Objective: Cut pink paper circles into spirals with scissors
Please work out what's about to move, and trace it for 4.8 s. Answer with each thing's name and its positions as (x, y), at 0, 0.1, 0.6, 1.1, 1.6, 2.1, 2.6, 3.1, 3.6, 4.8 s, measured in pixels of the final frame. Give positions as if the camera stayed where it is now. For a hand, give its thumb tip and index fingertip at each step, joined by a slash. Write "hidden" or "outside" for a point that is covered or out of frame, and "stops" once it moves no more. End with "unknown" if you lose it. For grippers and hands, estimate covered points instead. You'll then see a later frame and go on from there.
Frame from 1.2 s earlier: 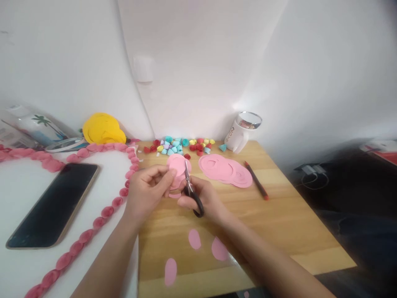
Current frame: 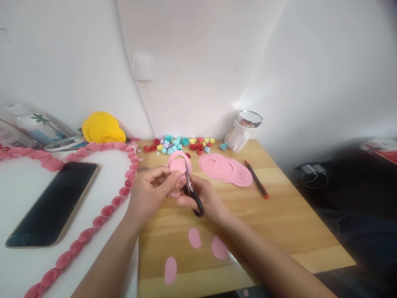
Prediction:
black-handled scissors: (190, 189) (190, 189) (189, 189) (189, 189) (190, 189) (187, 189) (188, 192) (188, 192) (211, 166) (200, 175)
pink paper spiral: (178, 167) (178, 167) (178, 166) (178, 168) (178, 168) (178, 169) (176, 171) (177, 174) (175, 189) (177, 182)
rounded pink paper scrap: hidden hidden hidden hidden hidden hidden hidden hidden (183, 226) (166, 267)
left hand: (179, 174)/(180, 182) (178, 173)/(177, 180) (178, 173)/(178, 180) (180, 176)/(178, 188) (179, 174)/(179, 181) (173, 169)/(173, 178) (179, 175)/(178, 185) (178, 175)/(175, 185) (184, 221)/(183, 215) (176, 183)/(176, 169)
right hand: (178, 206)/(181, 191) (176, 207)/(182, 192) (176, 207)/(182, 194) (177, 209)/(181, 190) (177, 207)/(180, 192) (173, 207)/(181, 196) (175, 213)/(175, 191) (170, 206)/(175, 198) (198, 169)/(200, 174) (189, 181)/(193, 170)

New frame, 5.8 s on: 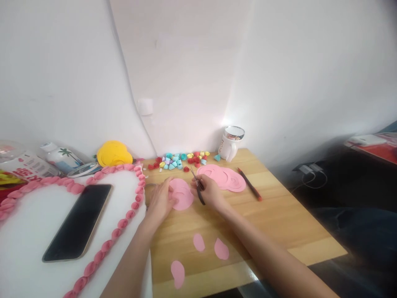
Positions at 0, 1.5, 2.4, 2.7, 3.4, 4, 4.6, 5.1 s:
black-handled scissors: (198, 185) (204, 179) (201, 181) (195, 188) (192, 197) (192, 198) (199, 184) (218, 174)
pink paper spiral: (181, 195) (182, 184) (181, 190) (173, 192) (171, 196) (170, 196) (174, 188) (196, 168)
left hand: (173, 200)/(174, 179) (175, 182)/(168, 170) (177, 183)/(180, 183) (173, 184)/(173, 180) (173, 186)/(168, 193) (173, 187)/(170, 190) (172, 179)/(172, 182) (175, 186)/(172, 177)
right hand: (194, 190)/(193, 183) (192, 183)/(199, 179) (188, 189)/(196, 183) (187, 204)/(188, 193) (187, 212)/(191, 207) (187, 215)/(193, 210) (186, 198)/(191, 187) (206, 171)/(211, 168)

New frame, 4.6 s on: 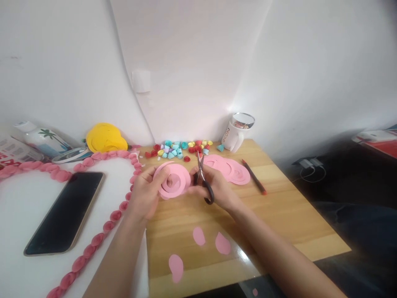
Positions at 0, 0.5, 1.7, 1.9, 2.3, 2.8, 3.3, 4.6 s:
black-handled scissors: (202, 176) (223, 165) (205, 189) (207, 191) (208, 168) (208, 168) (206, 168) (205, 262)
pink paper spiral: (173, 180) (197, 158) (212, 164) stops
pink paper circle: (178, 184) (178, 184) (182, 180) (181, 180) (181, 181) (181, 180) (180, 180) (152, 167)
teardrop pink paper scrap: (223, 243) (223, 243) (223, 243) (223, 243) (223, 243) (223, 243) (223, 243) (242, 284)
left hand: (171, 169)/(171, 172) (174, 177)/(171, 167) (180, 190)/(180, 190) (180, 191)/(180, 191) (179, 192)/(177, 195) (180, 192)/(177, 194) (182, 192)/(179, 192) (159, 167)/(153, 163)
right hand: (188, 191)/(192, 179) (210, 161)/(215, 159) (199, 198)/(209, 202) (201, 200)/(212, 204) (203, 163)/(202, 168) (202, 163)/(202, 168) (200, 165)/(201, 169) (215, 290)/(195, 267)

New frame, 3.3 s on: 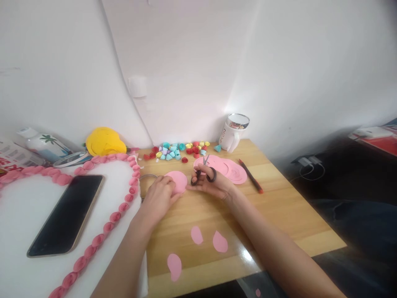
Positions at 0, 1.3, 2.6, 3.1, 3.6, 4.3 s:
black-handled scissors: (203, 169) (200, 258) hidden outside outside (204, 172)
pink paper circle: (177, 181) (152, 161) (155, 161) (160, 163) (161, 166) (169, 167)
teardrop pink paper scrap: (220, 242) (238, 281) outside hidden hidden hidden
left hand: (180, 193)/(177, 193) (157, 169)/(151, 165) (165, 171)/(162, 167) (169, 172)/(165, 167) (171, 174)/(168, 168) (174, 175)/(173, 173)
right hand: (197, 166)/(198, 170) (207, 284)/(191, 265) unknown

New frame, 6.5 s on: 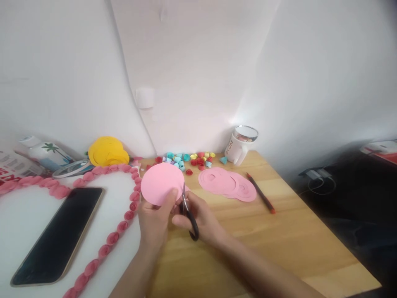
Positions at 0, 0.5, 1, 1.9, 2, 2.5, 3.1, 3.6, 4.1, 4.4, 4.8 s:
pink paper circle: (163, 184) (167, 185) (168, 186) (169, 187) (169, 186) (168, 186) (169, 186) (169, 186) (170, 186) stops
left hand: (175, 190)/(169, 188) (178, 192)/(170, 187) (178, 192)/(171, 189) (181, 194)/(172, 194) (180, 193)/(172, 193) (178, 193)/(169, 189) (181, 193)/(169, 184) (181, 192)/(173, 188) (181, 192)/(174, 189) (183, 195)/(173, 187) (184, 194)/(176, 190)
right hand: (174, 224)/(180, 210) (178, 220)/(184, 214) (177, 215)/(185, 215) (179, 216)/(187, 207) (179, 216)/(187, 208) (178, 214)/(186, 209) (177, 215)/(185, 210) (179, 216)/(185, 210) (178, 215)/(185, 210) (179, 218)/(185, 203) (180, 215)/(186, 208)

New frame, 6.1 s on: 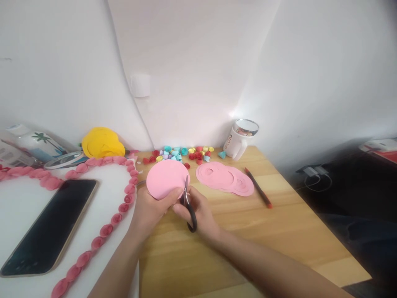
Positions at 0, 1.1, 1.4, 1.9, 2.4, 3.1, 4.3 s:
left hand: (178, 189)/(171, 183) (179, 191)/(172, 200) stops

